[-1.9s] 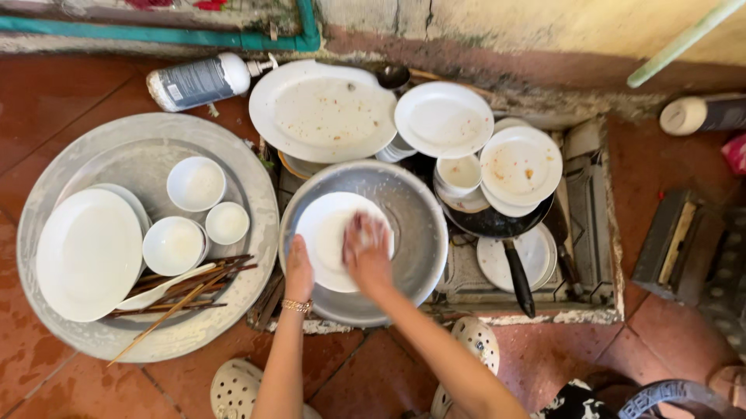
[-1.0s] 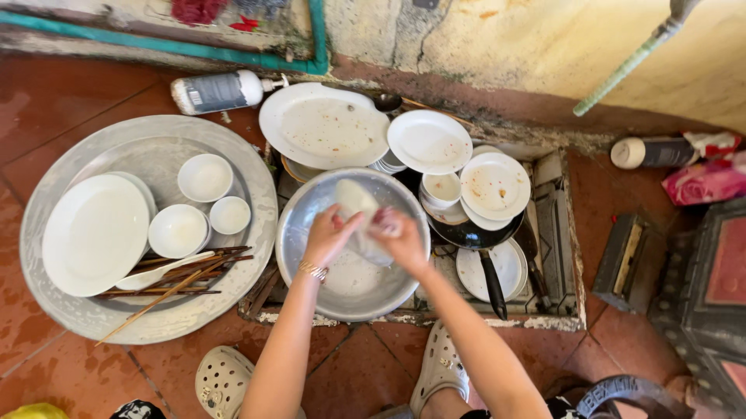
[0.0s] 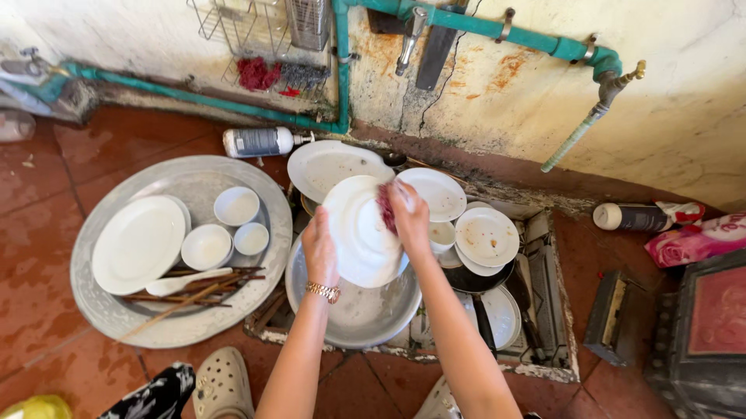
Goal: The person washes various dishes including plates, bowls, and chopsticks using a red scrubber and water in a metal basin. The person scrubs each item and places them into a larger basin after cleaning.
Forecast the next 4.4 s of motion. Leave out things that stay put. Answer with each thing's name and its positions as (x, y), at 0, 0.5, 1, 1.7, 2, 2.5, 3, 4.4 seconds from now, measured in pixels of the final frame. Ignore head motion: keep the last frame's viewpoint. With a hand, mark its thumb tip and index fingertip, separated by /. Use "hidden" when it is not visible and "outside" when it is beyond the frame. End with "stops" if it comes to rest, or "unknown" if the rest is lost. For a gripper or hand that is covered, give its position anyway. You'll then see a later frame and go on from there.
white round plate: (362, 230) (357, 214) (345, 210) (323, 198) (325, 244) (257, 215) (136, 217) (159, 226)
red mesh scrubber: (387, 207) (392, 194) (379, 219) (348, 222) (323, 210) (306, 257) (334, 271) (363, 265)
left hand: (319, 216)/(337, 216) (304, 211)/(321, 203) (297, 208)/(318, 201) (270, 202)/(292, 193) (304, 212)/(319, 207) (249, 210)/(245, 207) (171, 232)/(173, 222) (355, 261)/(351, 251)
right hand: (385, 191)/(378, 189) (396, 177)/(383, 183) (388, 203)/(383, 201) (355, 205)/(369, 189) (323, 195)/(320, 185) (305, 238)/(299, 241) (332, 257)/(330, 260) (374, 253)/(367, 254)

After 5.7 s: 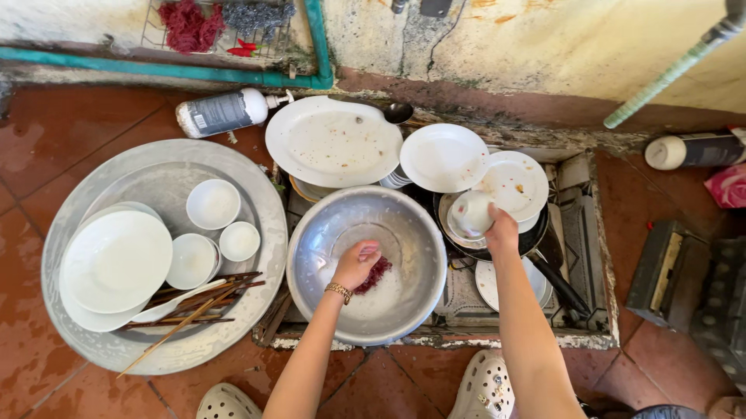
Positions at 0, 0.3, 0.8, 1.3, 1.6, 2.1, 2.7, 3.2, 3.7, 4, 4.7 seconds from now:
red mesh scrubber: (371, 274) (371, 274) (360, 285) (353, 281) (356, 283) (375, 230) (383, 238) (385, 232) (392, 215) (365, 232) (369, 205)
small white bowl: (471, 213) (383, 227) (326, 257) (348, 273) (351, 278) (359, 266) (358, 249) (367, 251) (344, 251) (339, 235) (352, 249)
left hand: (379, 253)/(376, 245) (360, 234)/(372, 233) (311, 255)/(305, 249) (337, 255)/(336, 251) (348, 258)/(346, 254) (340, 253)/(340, 246) (349, 256)/(346, 229) (354, 265)/(356, 235) (342, 243)/(336, 229) (365, 254)/(367, 247) (359, 268)/(361, 278)
right hand: (489, 203)/(486, 203) (403, 245)/(400, 237) (367, 307)/(348, 289) (346, 280)/(349, 273) (347, 278)/(348, 267) (371, 245)/(378, 225) (376, 242)/(380, 225) (372, 244)/(370, 235) (388, 229)/(387, 210) (360, 247)/(362, 231) (357, 204)/(350, 205)

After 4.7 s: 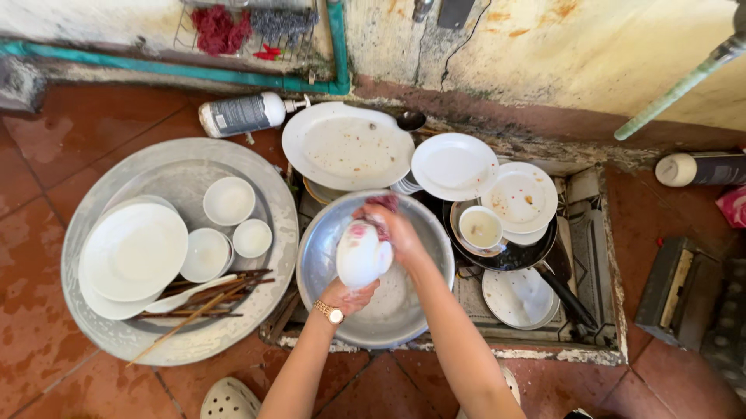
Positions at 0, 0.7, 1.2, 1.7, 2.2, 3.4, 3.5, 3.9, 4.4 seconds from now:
red mesh scrubber: (380, 211) (383, 291) (383, 291) (383, 291) (383, 291) (344, 297) (372, 278) (370, 258) (363, 255)
small white bowl: (362, 253) (237, 205) stops
small white oval plate: (455, 166) (455, 166) (455, 166) (462, 161) (415, 188) (365, 286) (359, 287) (367, 282) (366, 274)
left hand: (369, 272)/(370, 282) (240, 224)/(215, 225) (251, 217)/(230, 207) (333, 211)/(332, 205) (358, 207)/(364, 198) (317, 288)/(332, 297) (316, 288)/(332, 292) (327, 287)/(336, 288) (318, 285)/(341, 284)
right hand: (368, 209)/(362, 209) (417, 240)/(412, 238) (456, 201)/(454, 202) (465, 191)/(468, 192) (423, 226)/(420, 222) (350, 295)/(349, 277) (369, 280)/(376, 263) (363, 265)/(368, 245) (354, 262)/(354, 239)

